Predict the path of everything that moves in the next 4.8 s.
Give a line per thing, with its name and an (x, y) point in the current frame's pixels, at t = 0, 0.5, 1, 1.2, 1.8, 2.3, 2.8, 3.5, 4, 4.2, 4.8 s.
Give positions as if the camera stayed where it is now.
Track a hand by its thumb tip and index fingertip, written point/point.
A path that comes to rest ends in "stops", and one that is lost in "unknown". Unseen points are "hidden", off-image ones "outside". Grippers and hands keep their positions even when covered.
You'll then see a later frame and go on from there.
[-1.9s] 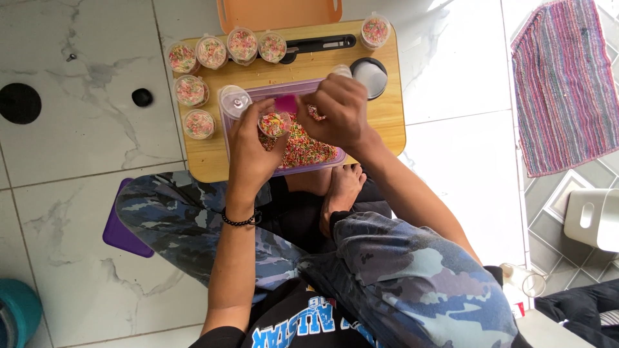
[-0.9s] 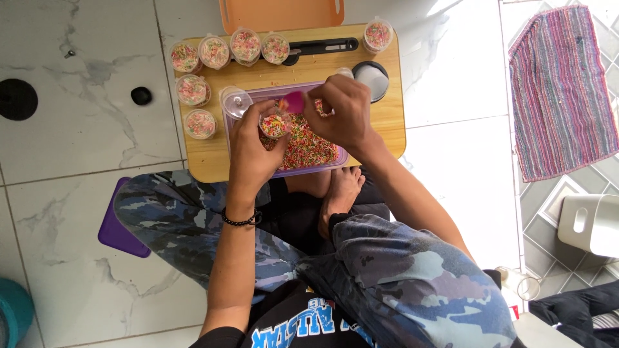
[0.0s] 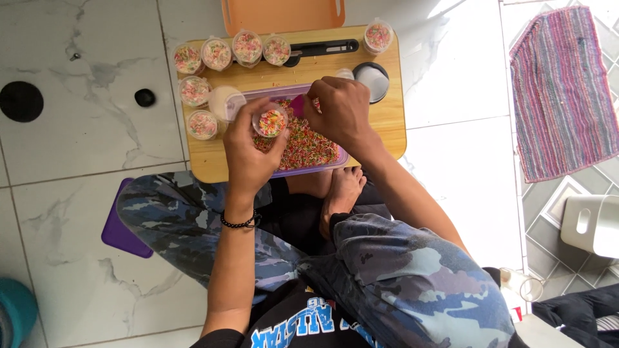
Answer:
small clear plastic cup with hinged lid: (270, 121) (277, 123) (267, 118) (277, 123) (260, 119) (275, 123) (262, 119) (270, 120) (258, 115) (274, 123) (276, 121)
pink plastic spoon: (299, 105) (293, 103) (300, 105) (301, 100) (300, 107) (300, 97) (301, 101) (301, 96) (300, 93) (298, 110) (300, 97)
left hand: (285, 132)/(267, 99) (292, 133)/(277, 99) (282, 128)/(263, 94) (289, 134)/(275, 101) (277, 129)/(255, 95) (289, 135)/(275, 100) (281, 127)/(257, 94) (285, 131)/(268, 97) (277, 123)/(251, 93) (290, 136)/(270, 98) (291, 134)/(276, 98)
right hand: (307, 98)/(314, 101) (304, 95)/(310, 103) (308, 98)/(314, 101) (312, 92)/(318, 98) (307, 99)/(313, 107) (310, 89)/(318, 99) (307, 92)/(315, 99) (312, 86)/(316, 94) (312, 85)/(315, 95) (307, 99)/(313, 106) (311, 90)/(318, 98)

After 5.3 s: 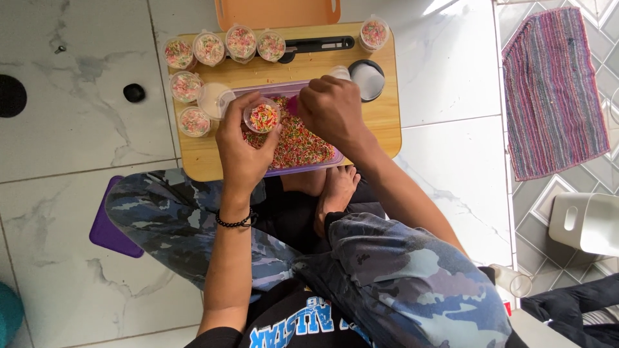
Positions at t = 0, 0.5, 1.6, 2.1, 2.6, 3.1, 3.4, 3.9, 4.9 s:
small clear plastic cup with hinged lid: (261, 116) (266, 119) (262, 118) (266, 119) (263, 117) (264, 118) (268, 120) (273, 122) (265, 118)
left hand: (278, 125)/(258, 91) (284, 130)/(266, 96) (279, 129)/(258, 93) (280, 130)/(264, 95) (278, 124)/(261, 91) (280, 130)/(260, 93) (283, 132)/(266, 95) (287, 134)/(273, 98) (282, 131)/(263, 96)

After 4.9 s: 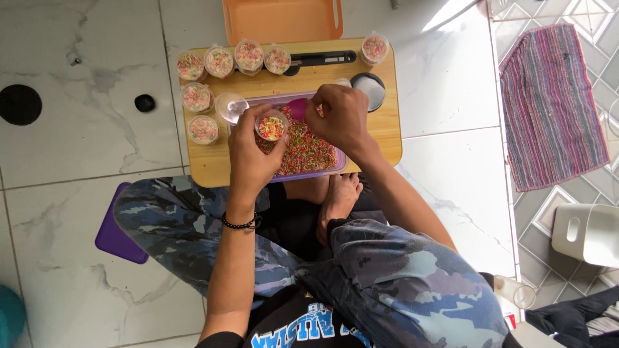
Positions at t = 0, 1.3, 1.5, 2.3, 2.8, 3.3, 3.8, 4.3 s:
small clear plastic cup with hinged lid: (271, 127) (270, 125) (274, 128) (264, 123) (275, 129) (250, 124) (261, 122) (275, 128)
left hand: (286, 139)/(269, 106) (284, 135)/(268, 102) (289, 138)/(273, 106) (281, 131)/(260, 100) (289, 139)/(274, 106) (269, 130)/(238, 104) (280, 129)/(255, 97) (288, 141)/(274, 107)

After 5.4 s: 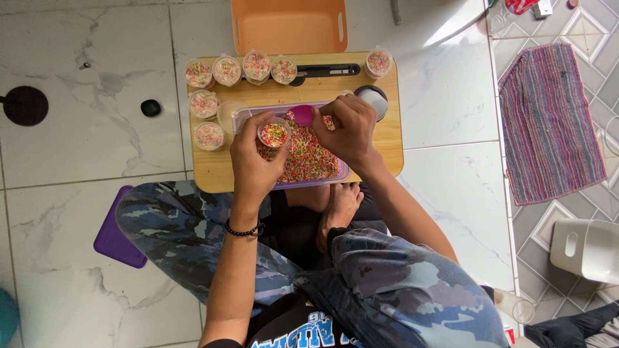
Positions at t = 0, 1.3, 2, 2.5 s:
pink plastic spoon: (303, 115) (301, 117) (302, 129) (304, 118)
right hand: (314, 107)/(322, 118) (312, 111)/(319, 118) (312, 120)/(318, 128) (314, 111)/(323, 118)

